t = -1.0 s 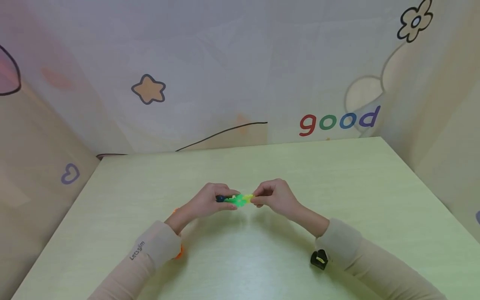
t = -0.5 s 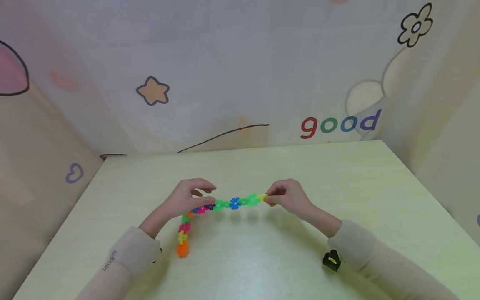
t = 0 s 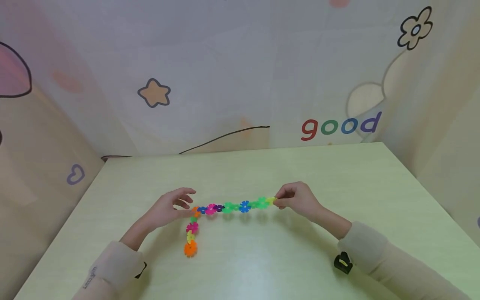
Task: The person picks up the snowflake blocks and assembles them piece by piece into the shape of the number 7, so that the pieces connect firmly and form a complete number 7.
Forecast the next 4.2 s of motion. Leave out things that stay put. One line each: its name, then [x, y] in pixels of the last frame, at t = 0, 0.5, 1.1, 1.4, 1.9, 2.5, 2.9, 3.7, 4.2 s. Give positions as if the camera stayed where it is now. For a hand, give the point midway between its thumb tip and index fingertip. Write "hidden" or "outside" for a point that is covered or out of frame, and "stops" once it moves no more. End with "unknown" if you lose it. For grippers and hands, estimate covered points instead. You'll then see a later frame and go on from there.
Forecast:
multicolored snowflake block number 7: [228, 208] [232, 213] [238, 211] [243, 210] [249, 213] [253, 215] [256, 215] stops
left hand: [202, 199] [203, 212] [208, 204] [212, 195] [220, 184] [231, 176] [237, 174] [219, 177] [226, 180]
right hand: [274, 199] [279, 207] [285, 222] [287, 231] [286, 247] [279, 259] [275, 262] [270, 226] [268, 222]

